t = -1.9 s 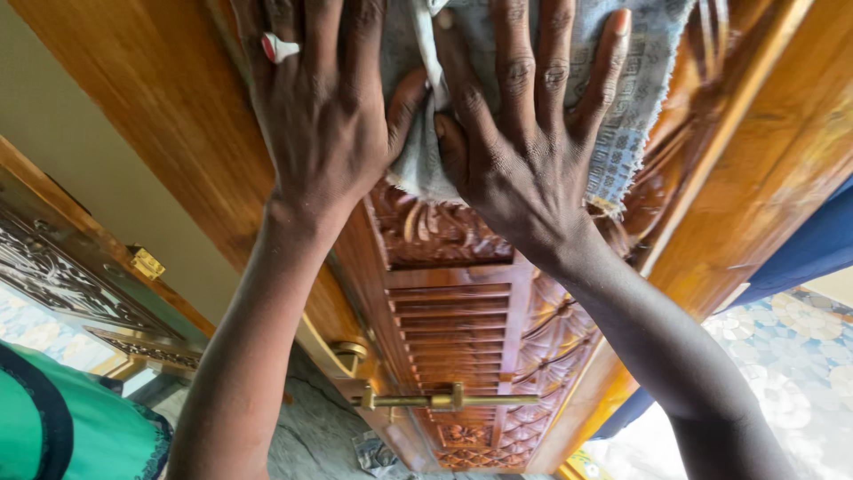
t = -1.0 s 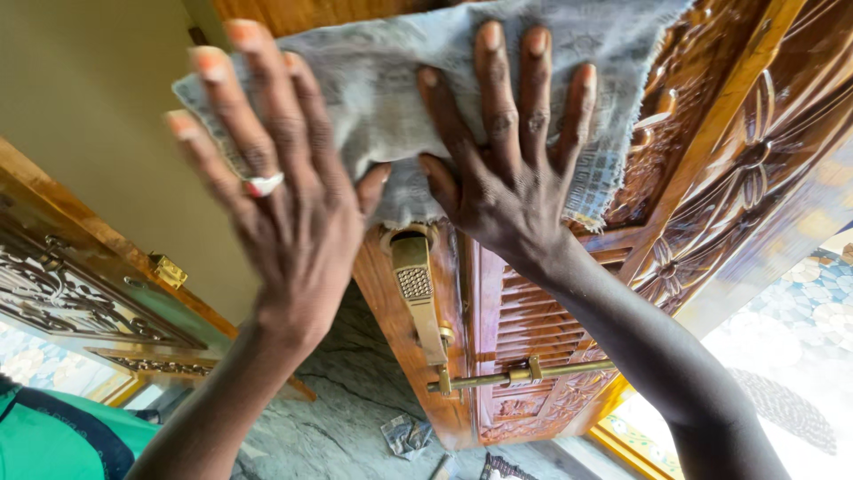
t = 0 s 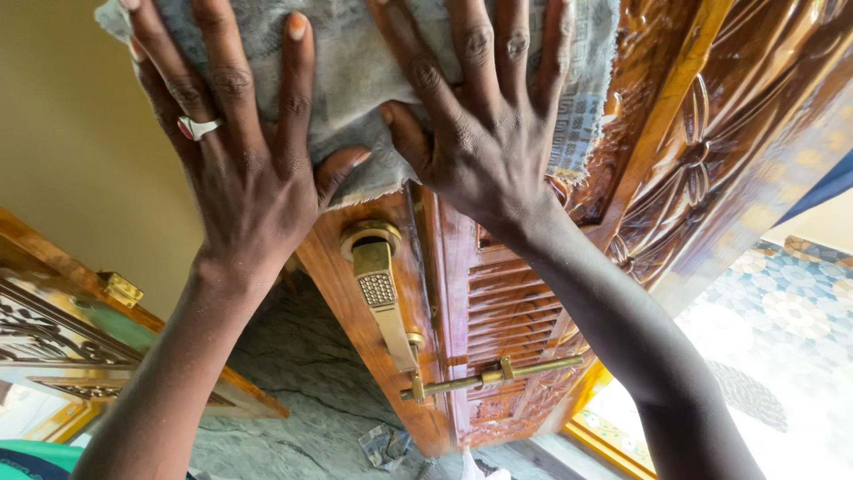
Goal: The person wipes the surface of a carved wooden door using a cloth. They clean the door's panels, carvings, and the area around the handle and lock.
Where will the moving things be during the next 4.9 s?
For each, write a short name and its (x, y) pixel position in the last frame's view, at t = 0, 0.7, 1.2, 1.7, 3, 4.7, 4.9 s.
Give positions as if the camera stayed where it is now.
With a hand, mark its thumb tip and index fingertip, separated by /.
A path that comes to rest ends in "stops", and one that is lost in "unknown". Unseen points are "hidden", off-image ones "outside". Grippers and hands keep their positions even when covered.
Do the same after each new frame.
grey patterned cloth: (373, 73) (527, 25) outside (796, 51) (520, 20) (397, 97) (404, 103)
left hand: (376, 150)/(300, 24) (544, 112)/outside (750, 41)/outside (747, 110)/(742, 25) (461, 111)/(479, 75) (378, 113)/(324, 22) (410, 150)/(333, 31)
right hand: (386, 105)/(394, 16) (552, 73)/outside (796, 10)/outside (820, 84)/outside (490, 125)/(516, 40) (444, 108)/(464, 25) (460, 119)/(474, 35)

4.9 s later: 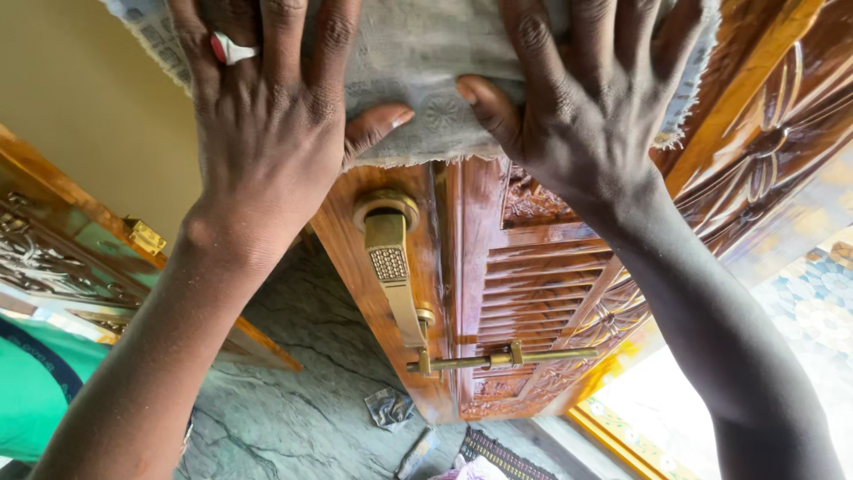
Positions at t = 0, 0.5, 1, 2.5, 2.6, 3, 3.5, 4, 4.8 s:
grey patterned cloth: (420, 60) (581, 107) (843, 125) (639, 54) (585, 56) (471, 61) (431, 91) (437, 52) (844, 67)
left hand: (420, 118)/outside (549, 215)/(545, 75) (788, 211)/(809, 114) unknown
right hand: (482, 88)/outside (603, 172)/(627, 89) outside (647, 90)/outside (622, 103)/outside (550, 96)/outside (468, 102)/(454, 30) (447, 141)/(450, 26) outside

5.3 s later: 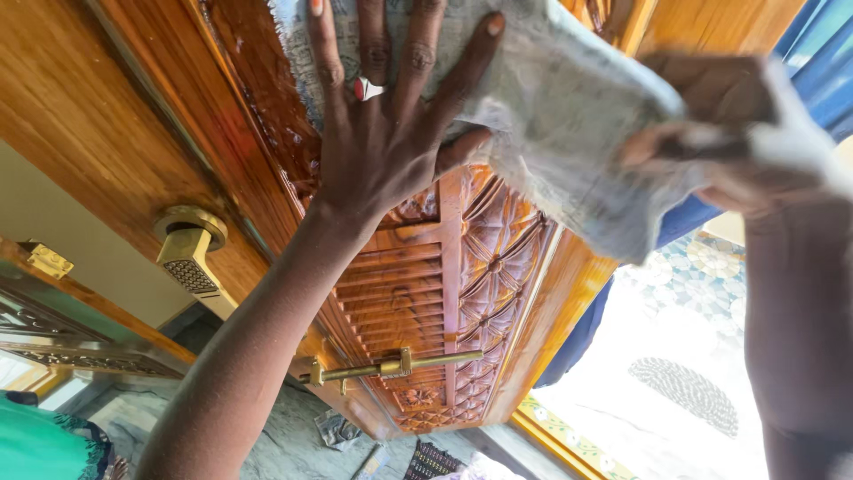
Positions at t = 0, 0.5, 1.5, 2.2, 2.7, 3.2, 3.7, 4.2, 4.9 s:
grey patterned cloth: (513, 100) (547, 92) (536, 87) (543, 96) (548, 81) (531, 84) (501, 87) (427, 228) (410, 257)
left hand: (510, 129)/(490, 26) (508, 123)/(489, 37) (506, 125)/(488, 34) (498, 127)/(499, 36) (492, 127)/(500, 32) (476, 118)/(495, 32) (474, 108)/(474, 27) (404, 272)/(375, 224) (403, 288)/(356, 245)
right hand: (633, 160)/(606, 114) (722, 72)/(711, 24) (735, 75)/(724, 75) (727, 125)/(768, 120) (727, 36)/(724, 41) (710, 25)/(703, 14) (516, 95)/(565, 9) (419, 243)/(436, 199) (405, 265)/(426, 230)

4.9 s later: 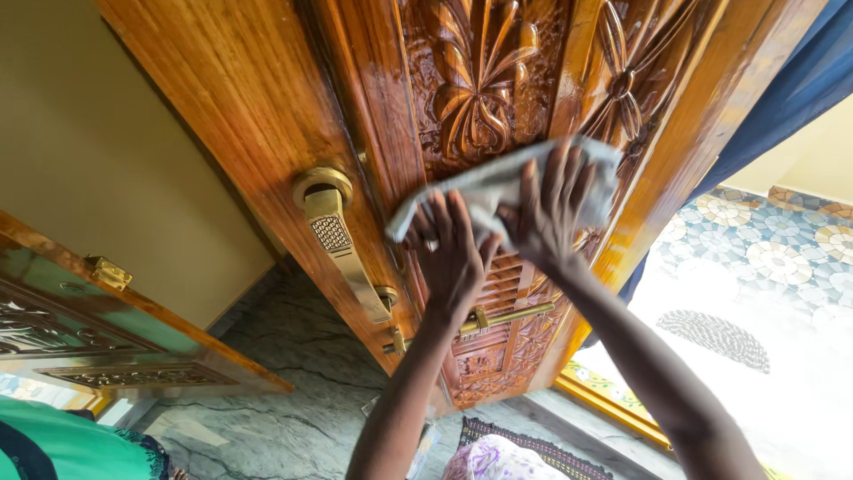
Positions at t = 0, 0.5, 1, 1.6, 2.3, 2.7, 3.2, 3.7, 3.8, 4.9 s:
grey patterned cloth: (507, 197) (528, 71) (519, 229) (585, 219) outside (712, 117) (546, 157) (491, 235) (491, 278) (570, 131)
left hand: (497, 233)/(450, 194) (495, 104)/(454, 47) (500, 253)/(471, 230) (572, 245)/(535, 227) outside (688, 151)/(652, 121) (515, 197)/(450, 179) (462, 271)/(418, 255) (476, 299)/(435, 288) (522, 174)/(458, 146)
right hand: (500, 207)/(528, 162) (544, 74)/outside (533, 231)/(564, 193) (601, 216)/(646, 186) outside (747, 112)/(806, 62) (563, 153)/(615, 101) (481, 242)/(505, 201) (481, 278)/(510, 248) (586, 123)/(634, 58)

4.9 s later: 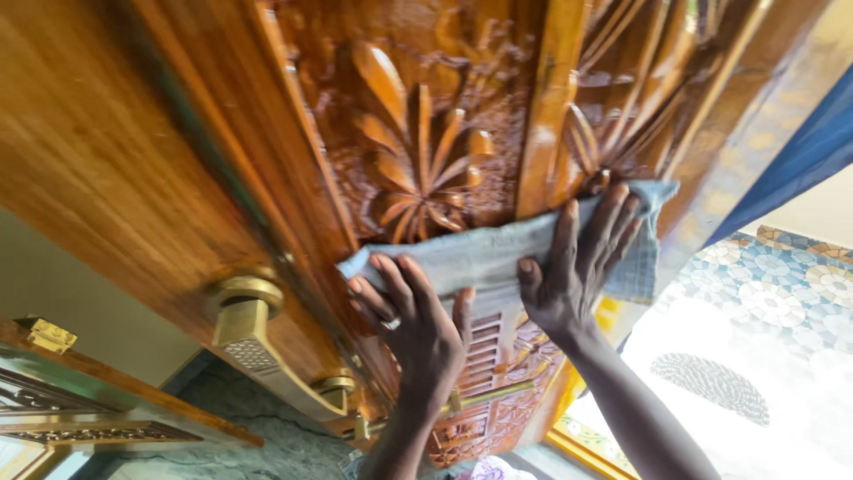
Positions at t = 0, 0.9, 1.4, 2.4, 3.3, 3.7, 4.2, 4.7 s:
grey patterned cloth: (513, 260) (713, 199) (603, 190) (506, 266) (486, 247) (511, 311) (567, 332) (625, 238)
left hand: (469, 290)/(400, 265) (687, 223)/(655, 177) (549, 211)/(511, 147) (475, 290)/(399, 267) (412, 277)/(334, 251) (460, 327)/(395, 316) (548, 344)/(485, 344) (581, 227)/(514, 245)
right hand: (528, 257)/(573, 200) (728, 198)/(794, 147) (601, 188)/(678, 118) (518, 261)/(548, 208) (497, 228)/(547, 167) (534, 303)/(573, 258) (572, 324)/(611, 297) (627, 230)/(683, 184)

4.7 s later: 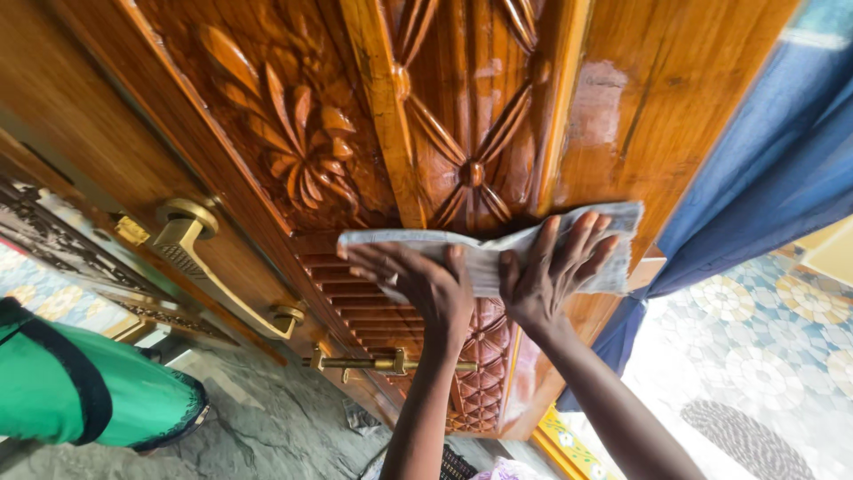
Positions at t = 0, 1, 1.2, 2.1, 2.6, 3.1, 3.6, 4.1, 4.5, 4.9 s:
grey patterned cloth: (490, 260) (246, 200) (237, 203) (350, 338) (367, 341) (310, 229) (181, 152) (216, 117) (272, 99) (346, 93)
left hand: (458, 241)/(372, 242) (162, 191)/(123, 210) (174, 198)/(132, 189) (341, 330)/(285, 317) (360, 338)/(315, 326) (305, 231)/(247, 187) (145, 126)/(31, 102) (180, 101)/(54, 58) (218, 101)/(118, 48) (321, 104)/(232, 51)
right hand: (508, 254)/(556, 220) (254, 194)/(277, 134) (250, 196)/(274, 137) (362, 345)/(386, 319) (373, 347)/(398, 322) (320, 229)/(362, 189) (211, 153)/(224, 87) (226, 136)/(251, 55) (291, 109)/(327, 4) (364, 105)/outside

